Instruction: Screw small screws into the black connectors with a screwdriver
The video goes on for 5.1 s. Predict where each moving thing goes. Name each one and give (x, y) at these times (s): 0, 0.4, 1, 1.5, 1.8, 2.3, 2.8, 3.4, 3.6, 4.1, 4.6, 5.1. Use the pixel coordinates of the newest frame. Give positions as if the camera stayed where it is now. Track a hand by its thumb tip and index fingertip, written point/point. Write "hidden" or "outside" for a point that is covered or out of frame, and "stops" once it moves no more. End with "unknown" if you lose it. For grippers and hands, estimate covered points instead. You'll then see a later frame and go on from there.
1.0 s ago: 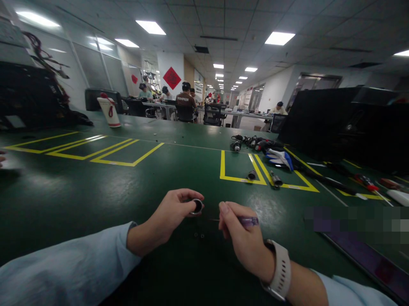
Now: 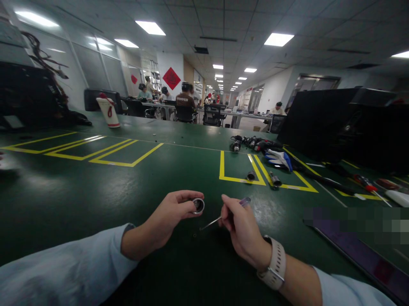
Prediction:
purple-handled screwdriver: (226, 214) (232, 220) (240, 223) (218, 222) (219, 221) (230, 216) (225, 227) (220, 223) (212, 209) (203, 187) stops
black connector with metal ring: (198, 205) (199, 208) (196, 206) (196, 205) (197, 202) (199, 206) (199, 210) (196, 203) (193, 191) (189, 178) stops
left hand: (202, 207)/(205, 197) (204, 207)/(206, 199) (203, 205)/(205, 198) (203, 204)/(204, 196) (203, 205)/(203, 194) (202, 208)/(202, 199) (199, 208)/(205, 201) (197, 202)/(204, 196) (194, 190)/(199, 185) (190, 176)/(192, 173) (190, 175)/(193, 173) (193, 184)/(195, 173)
right hand: (222, 194)/(224, 215) (218, 207)/(217, 228) (221, 205)/(223, 234) (206, 209)/(211, 234) (210, 204)/(215, 227) (217, 206)/(214, 224) (211, 216)/(212, 235) (207, 217)/(205, 228) (202, 207)/(197, 210) (196, 184)/(189, 183) stops

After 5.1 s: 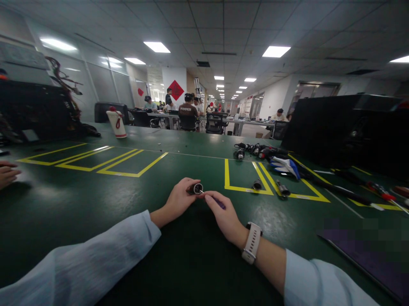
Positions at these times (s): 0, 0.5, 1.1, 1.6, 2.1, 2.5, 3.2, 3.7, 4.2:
black connector with metal ring: (197, 189) (194, 193) (193, 194) (194, 198) (195, 199) stops
left hand: (201, 195)/(202, 183) (200, 199)/(198, 194) (201, 198)/(196, 198) (199, 201)/(198, 200) (199, 202)/(198, 201) (200, 204)/(199, 203) (201, 204)/(199, 203) (200, 206)/(200, 204) (196, 203)/(198, 203)
right hand: (206, 196)/(198, 195) (211, 194)/(201, 201) (217, 190)/(210, 199) (212, 194)/(204, 204) (210, 195)/(203, 207) (215, 192)/(208, 202) (216, 192)/(208, 203) (216, 192)/(211, 204) (211, 195)/(206, 208)

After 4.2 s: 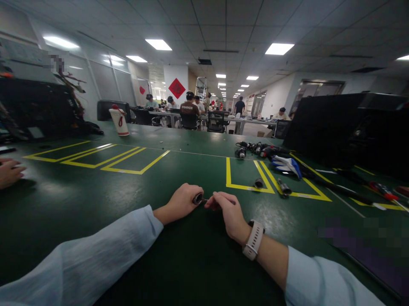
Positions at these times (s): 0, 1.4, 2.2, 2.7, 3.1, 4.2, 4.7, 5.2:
left hand: (198, 200)/(200, 200) (203, 199)/(200, 198) (207, 201)/(201, 199) (207, 202)/(201, 199) (205, 201)/(199, 198) (202, 198)/(200, 196) (206, 199)/(200, 196) (203, 197)/(200, 195)
right hand: (214, 192)/(208, 204) (217, 189)/(209, 199) (217, 188)/(209, 197) (216, 188)/(208, 197) (215, 189)/(207, 197) (214, 190)/(206, 198) (216, 188)/(209, 196) (215, 190)/(206, 199)

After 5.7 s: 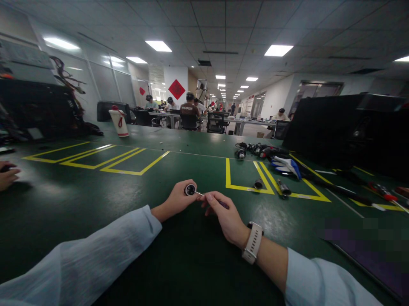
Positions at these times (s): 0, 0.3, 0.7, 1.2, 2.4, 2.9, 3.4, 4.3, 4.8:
right hand: (208, 196)/(200, 199) (209, 196)/(200, 198) (211, 192)/(203, 197) (213, 191)/(205, 198) (211, 192)/(204, 200) (209, 196)/(203, 201) (209, 195)/(203, 200) (211, 194)/(204, 198) (222, 187)/(216, 194)

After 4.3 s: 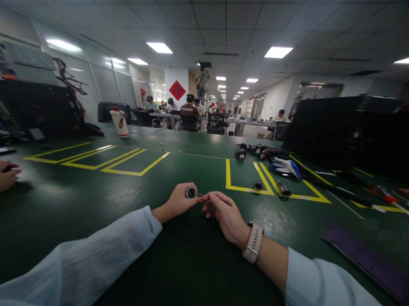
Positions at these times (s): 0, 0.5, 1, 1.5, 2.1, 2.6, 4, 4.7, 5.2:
purple-handled screwdriver: (209, 198) (214, 194) (212, 201) (216, 197) (267, 174) (267, 179) (225, 198) stops
black connector with metal ring: (190, 193) (190, 191) (199, 205) (210, 199) (270, 178) (267, 184) stops
black connector with metal ring: (258, 185) (258, 185) (258, 185) (258, 185) (258, 185) (258, 185) (215, 207) stops
left hand: (202, 198)/(195, 198) (203, 193)/(197, 194) (203, 194)/(206, 204) (202, 193)/(207, 189) (206, 196)/(209, 195) (209, 203)/(212, 200) (216, 222)/(222, 200) (209, 210)/(221, 198) (209, 212)/(218, 198)
right hand: (211, 194)/(204, 199) (221, 187)/(216, 195) (198, 212)/(200, 201) (207, 205)/(206, 200) (267, 175)/(268, 173) (268, 184)/(269, 183) (215, 204)/(218, 202) (220, 196)/(219, 198) (220, 198)/(216, 198)

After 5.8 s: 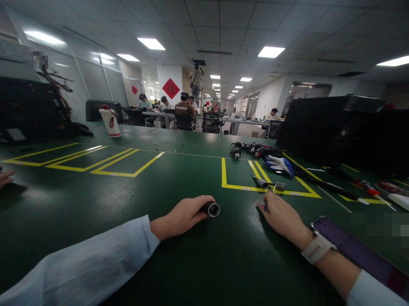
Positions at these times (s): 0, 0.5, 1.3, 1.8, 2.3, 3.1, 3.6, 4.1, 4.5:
purple-handled screwdriver: (266, 202) (243, 228) (234, 245) (251, 229) (261, 219) (260, 221) (266, 228) (255, 256) (254, 258)
black connector with metal ring: (212, 209) (215, 215) (219, 222) (212, 202) (213, 197) (222, 222) (219, 223) (218, 225) (217, 226)
left hand: (207, 216)/(215, 203) (208, 216)/(220, 210) (214, 222)/(222, 217) (210, 209)/(212, 197) (213, 202)/(213, 192) (222, 221)/(223, 211) (222, 227)/(220, 211) (221, 227)/(218, 215) (220, 227)/(219, 217)
right hand: (260, 204)/(263, 204) (235, 237)/(234, 231) (228, 257)/(222, 248) (242, 229)/(233, 222) (251, 207)/(246, 222) (250, 205)/(249, 227) (261, 215)/(251, 232) (242, 251)/(232, 259) (241, 253)/(230, 258)

